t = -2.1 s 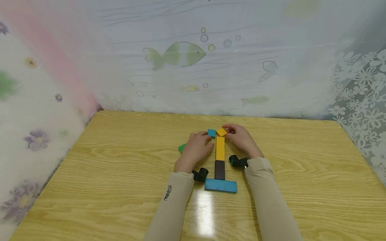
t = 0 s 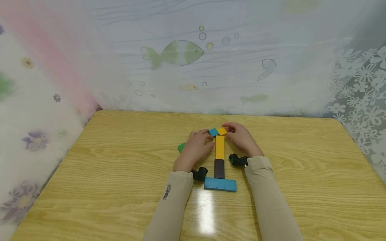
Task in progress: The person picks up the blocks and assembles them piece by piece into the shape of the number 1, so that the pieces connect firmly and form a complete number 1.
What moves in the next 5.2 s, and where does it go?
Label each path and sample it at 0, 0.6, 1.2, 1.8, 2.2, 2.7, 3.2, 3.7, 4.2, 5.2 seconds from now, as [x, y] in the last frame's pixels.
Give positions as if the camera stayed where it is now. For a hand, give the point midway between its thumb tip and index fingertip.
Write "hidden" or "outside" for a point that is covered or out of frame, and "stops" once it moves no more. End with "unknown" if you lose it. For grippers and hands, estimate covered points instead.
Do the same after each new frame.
small green square block: [182, 147] [182, 147] hidden hidden [184, 146] [185, 144] [189, 142] [193, 140] [198, 139] [205, 138]
left hand: [212, 141] [212, 141] [200, 138] [190, 144] [186, 148] [188, 146] [189, 142] [191, 142] [195, 140] [201, 139]

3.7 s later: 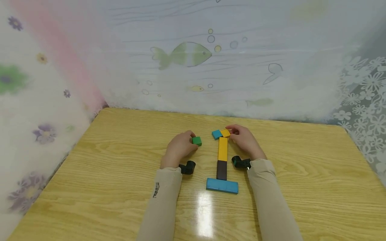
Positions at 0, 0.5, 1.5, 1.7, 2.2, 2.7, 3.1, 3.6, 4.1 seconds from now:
small green square block: [197, 141] [202, 140] [209, 139] stops
left hand: [195, 142] [199, 141] [205, 140] stops

